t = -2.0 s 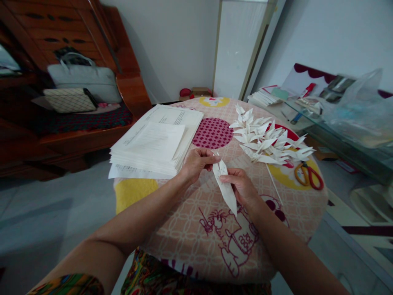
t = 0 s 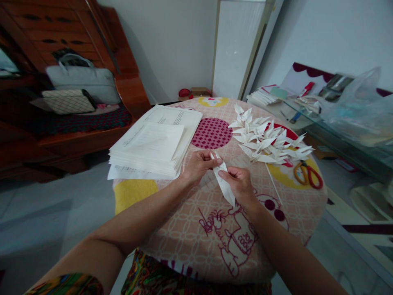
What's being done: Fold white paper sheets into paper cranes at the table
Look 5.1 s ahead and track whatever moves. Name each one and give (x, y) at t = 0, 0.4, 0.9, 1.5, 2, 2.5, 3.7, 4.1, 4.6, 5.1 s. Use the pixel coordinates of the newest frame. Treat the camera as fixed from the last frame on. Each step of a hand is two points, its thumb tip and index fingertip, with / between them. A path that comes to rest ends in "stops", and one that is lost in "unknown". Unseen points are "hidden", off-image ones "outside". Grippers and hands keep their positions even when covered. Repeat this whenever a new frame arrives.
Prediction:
white folded paper crane: (224, 180) (224, 179) (223, 179) (225, 179) (225, 179) (225, 174) (217, 171) (218, 172) (220, 174) (222, 173)
left hand: (225, 161)/(217, 164) (227, 166)/(223, 167) (221, 156)/(217, 160) (222, 157)/(221, 161) (226, 159)/(220, 165) (228, 165)/(222, 170) (218, 163)/(218, 163) (219, 166)/(220, 166) (218, 167)/(221, 167) (223, 170)/(223, 171)
right hand: (219, 172)/(228, 183) (220, 172)/(230, 183) (221, 172)/(229, 184) (220, 171)/(222, 177) (221, 170)/(221, 176) (224, 168)/(224, 175) (222, 175)/(217, 168) (223, 170)/(218, 169) (222, 174)/(219, 170) (222, 170)/(224, 176)

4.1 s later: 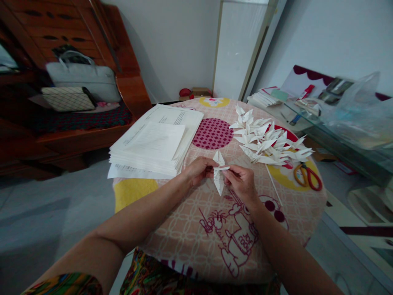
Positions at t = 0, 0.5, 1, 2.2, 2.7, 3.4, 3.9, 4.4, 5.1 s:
right hand: (224, 170)/(219, 169) (223, 175)/(220, 170) (223, 171)/(225, 177) (226, 169)/(225, 173) (226, 170)/(225, 172) (226, 171)/(224, 175) (226, 172)/(224, 171) (224, 181)/(224, 182) (228, 173)/(227, 175)

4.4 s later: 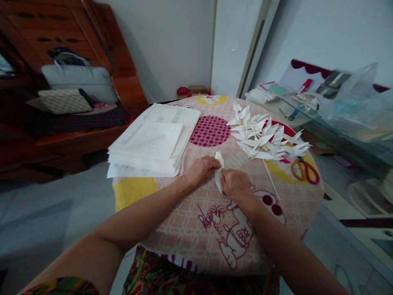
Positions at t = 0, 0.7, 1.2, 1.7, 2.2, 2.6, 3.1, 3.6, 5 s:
left hand: (214, 169)/(222, 169) (217, 168)/(223, 169) (218, 170)/(223, 170) (219, 171)/(223, 171) (219, 170)/(222, 171) (215, 170)/(218, 154) (215, 171)/(221, 157) (215, 170)/(222, 160) (213, 166)/(215, 156)
right hand: (223, 177)/(222, 179) (226, 169)/(225, 172) (224, 170)/(223, 172) (224, 171)/(224, 172) (223, 170)/(224, 172) (223, 171)/(223, 169) (222, 172)/(222, 173) (222, 172)/(223, 173) (223, 168)/(224, 171)

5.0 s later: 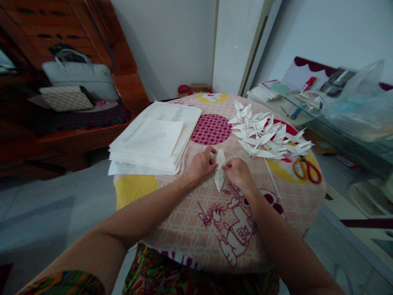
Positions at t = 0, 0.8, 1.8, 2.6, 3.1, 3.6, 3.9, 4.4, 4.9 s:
white folded paper crane: (220, 170) (220, 170) (222, 167) (235, 156) (222, 161) (222, 180) (220, 175) stops
left hand: (214, 164)/(216, 154) (213, 169)/(222, 165) (216, 171)/(224, 163) (225, 160)/(223, 161) (219, 161)/(211, 164) (216, 172)/(215, 172) (223, 159)/(226, 151) (220, 169)/(221, 172) (213, 179)/(221, 173)
right hand: (224, 167)/(224, 170) (226, 169)/(224, 169) (227, 168)/(222, 166) (227, 162)/(231, 172) (233, 156)/(232, 162) (221, 174)/(223, 178) (223, 172)/(225, 178) (226, 172)/(227, 175) (230, 177)/(224, 174)

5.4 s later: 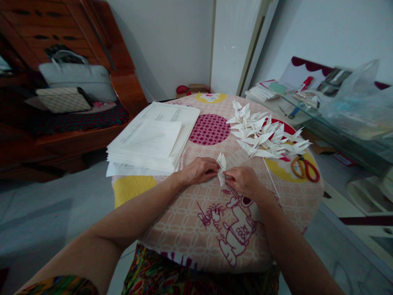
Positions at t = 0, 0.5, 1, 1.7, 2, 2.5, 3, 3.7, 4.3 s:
white folded paper crane: (222, 170) (222, 164) (221, 164) (222, 164) (221, 164) (222, 162) (221, 163) (221, 162) (221, 158)
left hand: (217, 175)/(217, 176) (217, 170)/(216, 172) (217, 168)/(213, 170) (218, 168)/(214, 170) (218, 168)/(214, 170) (219, 170)/(215, 170) (218, 169)/(218, 160) (219, 171)/(219, 162) (224, 170)/(221, 152)
right hand: (227, 180)/(226, 182) (225, 172)/(226, 177) (224, 170)/(225, 175) (225, 170)/(225, 175) (225, 171)/(225, 176) (225, 171)/(225, 173) (227, 173)/(226, 173) (224, 172)/(225, 167) (221, 170)/(224, 172)

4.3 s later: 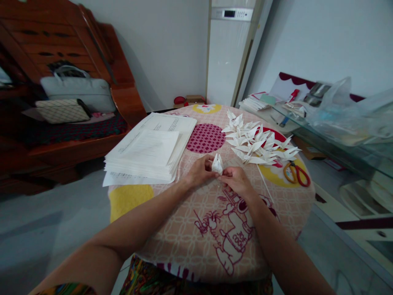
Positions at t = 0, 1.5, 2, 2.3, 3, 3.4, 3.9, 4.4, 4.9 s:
left hand: (220, 177)/(217, 160) (219, 162)/(212, 168) (217, 157)/(210, 168) (211, 152)/(216, 159) (217, 163)/(215, 161) (219, 165)/(216, 163) stops
right hand: (218, 177)/(221, 179) (211, 175)/(215, 187) (211, 176)/(215, 187) (218, 168)/(220, 179) (219, 167)/(218, 174) (219, 166)/(218, 175) (224, 162)/(220, 175) (221, 165)/(219, 178) (219, 167)/(218, 176)

